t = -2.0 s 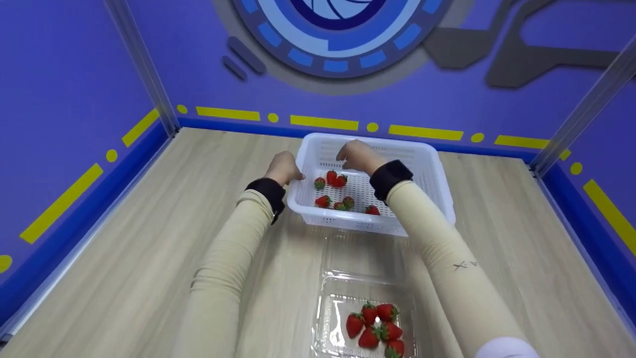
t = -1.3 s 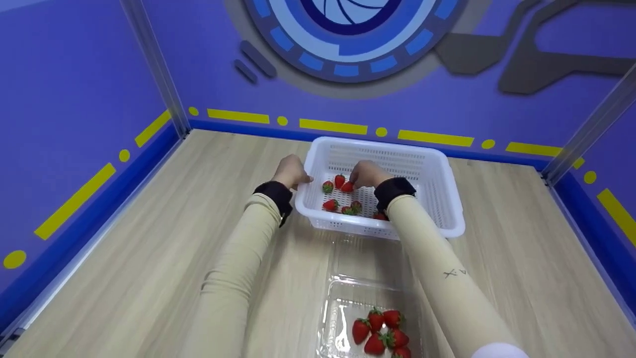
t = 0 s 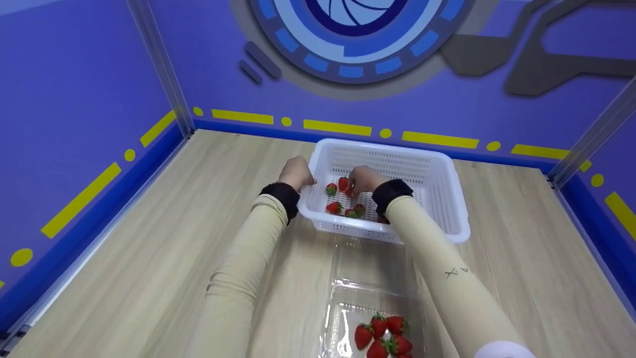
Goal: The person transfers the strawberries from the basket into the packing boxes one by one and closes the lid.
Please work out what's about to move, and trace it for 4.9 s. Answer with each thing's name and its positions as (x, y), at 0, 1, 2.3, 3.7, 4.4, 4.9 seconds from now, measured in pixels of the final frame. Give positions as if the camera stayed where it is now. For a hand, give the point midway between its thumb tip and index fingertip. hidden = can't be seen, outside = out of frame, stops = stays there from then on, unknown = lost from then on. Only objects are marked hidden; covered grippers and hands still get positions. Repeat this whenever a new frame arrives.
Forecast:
red strawberry: (350, 190) (374, 156) (361, 312) (360, 322) (363, 318) (363, 318)
left hand: (315, 183) (321, 163) (333, 303) (332, 314) (320, 254) (313, 170)
right hand: (356, 197) (379, 163) (367, 317) (373, 321) (374, 306) (387, 200)

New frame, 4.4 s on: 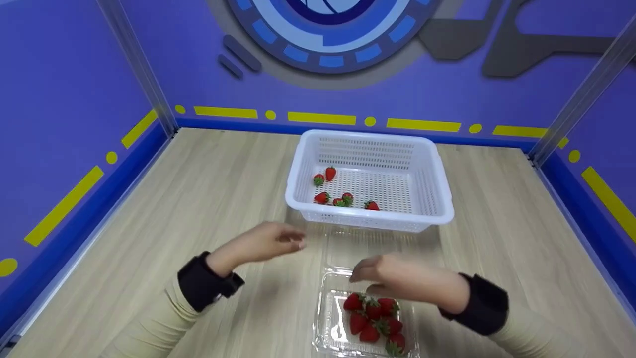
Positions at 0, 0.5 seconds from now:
left hand: (308, 244) (298, 162)
right hand: (363, 290) (370, 187)

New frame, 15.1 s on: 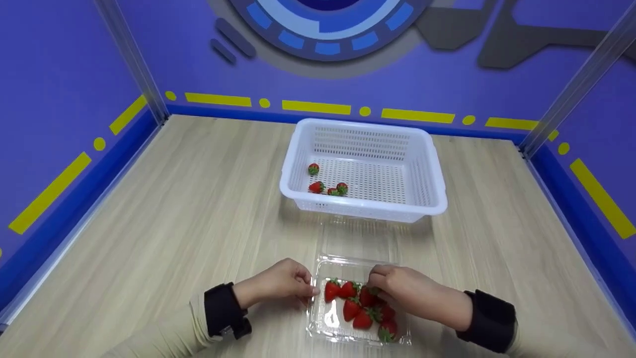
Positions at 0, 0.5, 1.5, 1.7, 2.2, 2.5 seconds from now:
left hand: (318, 298) (318, 298) (317, 291) (311, 281) (302, 214) (291, 147)
right hand: (377, 295) (377, 300) (372, 309) (373, 307) (373, 281) (376, 198)

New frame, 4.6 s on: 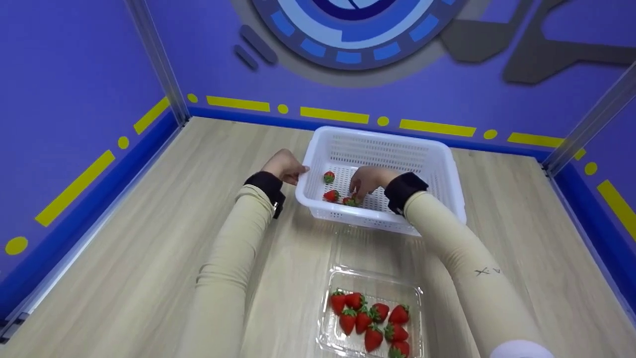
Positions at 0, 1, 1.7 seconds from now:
red strawberry: (356, 198) (357, 198) (376, 165)
left hand: (310, 177) (309, 177) (312, 147)
right hand: (357, 202) (364, 202) (376, 173)

